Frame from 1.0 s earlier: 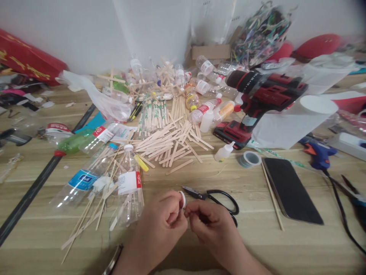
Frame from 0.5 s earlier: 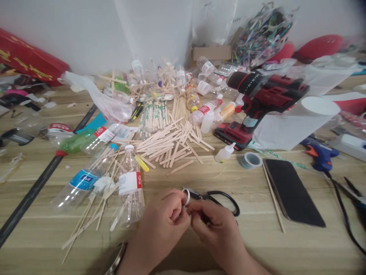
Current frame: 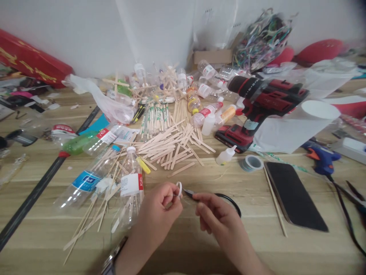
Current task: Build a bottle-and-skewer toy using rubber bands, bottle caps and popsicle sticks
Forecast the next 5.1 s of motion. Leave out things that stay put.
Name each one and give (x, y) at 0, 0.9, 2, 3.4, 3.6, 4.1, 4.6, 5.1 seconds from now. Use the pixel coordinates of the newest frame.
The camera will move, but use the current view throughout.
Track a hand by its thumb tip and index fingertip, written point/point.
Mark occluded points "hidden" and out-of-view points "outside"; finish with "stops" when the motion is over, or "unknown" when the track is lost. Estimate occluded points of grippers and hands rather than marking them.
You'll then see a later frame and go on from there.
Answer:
white plastic ring on a string: (180, 189) (179, 191) (182, 194) (183, 198) (183, 202) (180, 203) (180, 209) (181, 211)
left hand: (175, 200)/(166, 207) (177, 199)/(171, 204) (177, 204)/(178, 207) (173, 204)/(177, 209) (173, 202)/(179, 211) (174, 204)/(180, 205) (172, 208)/(172, 217) (175, 208)/(182, 210)
right hand: (193, 202)/(191, 202) (186, 202)/(182, 205) (190, 202)/(187, 211) (191, 196)/(185, 200) (191, 197)/(185, 202) (197, 204)/(183, 208) (186, 204)/(178, 209) (187, 206)/(184, 216)

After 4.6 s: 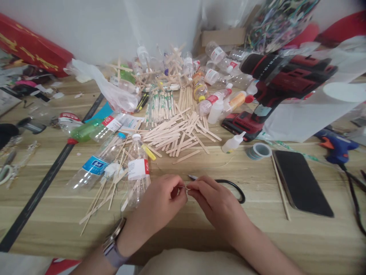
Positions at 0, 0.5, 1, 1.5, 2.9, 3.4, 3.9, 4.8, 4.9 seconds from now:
white plastic ring on a string: (186, 192) (187, 193) (188, 197) hidden (188, 201) (188, 206) (188, 217) (185, 196) (184, 196)
left hand: (178, 190)/(178, 198) (181, 190)/(188, 192) (188, 194)/(189, 198) (195, 203)/(189, 204) (196, 205)/(189, 206) (197, 206)/(191, 208) (196, 210)/(193, 211) (181, 192)/(186, 202) (180, 193)/(186, 203)
right hand: (192, 187)/(184, 191) (193, 189)/(190, 198) (192, 191)/(188, 200) (199, 194)/(197, 200) (195, 196)/(193, 203) (198, 197)/(196, 204) (191, 201)/(197, 207) (189, 191)/(191, 189) (189, 194)/(187, 188)

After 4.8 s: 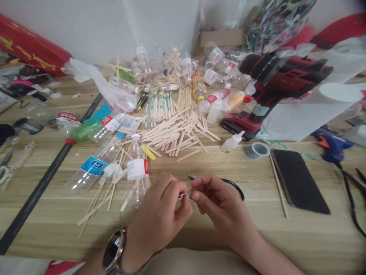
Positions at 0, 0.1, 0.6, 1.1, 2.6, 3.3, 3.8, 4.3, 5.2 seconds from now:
white plastic ring on a string: (185, 195) (184, 195) (184, 196) (184, 196) (174, 213) (172, 213) (183, 237) (178, 249) (179, 249)
left hand: (181, 191)/(186, 201) (180, 192)/(186, 202) (180, 192)/(186, 203) (179, 194)/(187, 203) (174, 182)/(169, 199) (176, 186)/(171, 207) (181, 196)/(171, 210) (183, 199)/(171, 212) (185, 195)/(172, 209)
right hand: (189, 190)/(191, 188) (189, 193)/(187, 187) (186, 195)/(185, 195) (196, 185)/(190, 187) (199, 201)/(198, 210) (190, 201)/(178, 202) (189, 214)/(184, 233) (184, 223)/(186, 245) (186, 221)/(187, 242)

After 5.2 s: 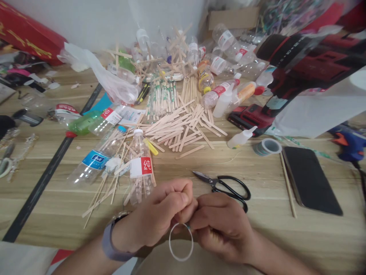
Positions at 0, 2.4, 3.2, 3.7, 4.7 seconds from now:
white plastic ring on a string: (181, 241) hidden (224, 163) stops
clear bottle with red-and-white label, white cap and skewer: (141, 167) (179, 173) (157, 167) (144, 175) (172, 167)
left hand: (191, 196)/(177, 210) (179, 157)/(181, 147) (162, 158)/(155, 141) (147, 174)/(139, 154) (173, 161)/(162, 148)

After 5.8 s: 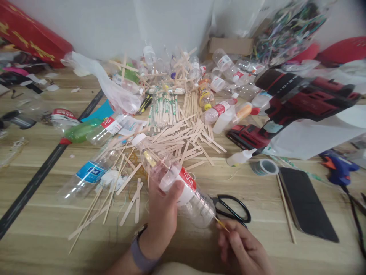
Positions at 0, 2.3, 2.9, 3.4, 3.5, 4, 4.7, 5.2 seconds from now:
white plastic ring on a string: hidden hidden (205, 157) (232, 179) (233, 183) (278, 178) (196, 177) (250, 182)
clear bottle with red-and-white label, white cap and skewer: (177, 183) (182, 178) (185, 180) (169, 190) (163, 188) (153, 183) (185, 212) (152, 199)
left hand: (180, 177)/(167, 164) (179, 179)/(189, 167) (186, 184)/(193, 179) (169, 195)/(180, 184) (160, 193)/(175, 182) (150, 186)/(163, 177) (193, 230)/(198, 207) (150, 203)/(164, 189)

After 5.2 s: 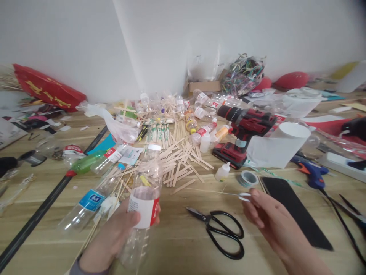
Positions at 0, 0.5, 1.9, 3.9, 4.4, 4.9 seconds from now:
white plastic ring on a string: (245, 197) (250, 194) (204, 210) (205, 216) (203, 214) (252, 219)
clear bottle with red-and-white label, white cap and skewer: (144, 209) (152, 206) (171, 219) hidden (163, 219) (151, 220)
left hand: (141, 210)/(154, 203) (151, 209)/(165, 198) (176, 231)/(184, 213) unknown
right hand: (249, 187)/(256, 214) (255, 185)/(262, 211) (208, 202)/(214, 221) (211, 207)/(217, 229) (209, 206)/(215, 231) (259, 213)/(265, 237)

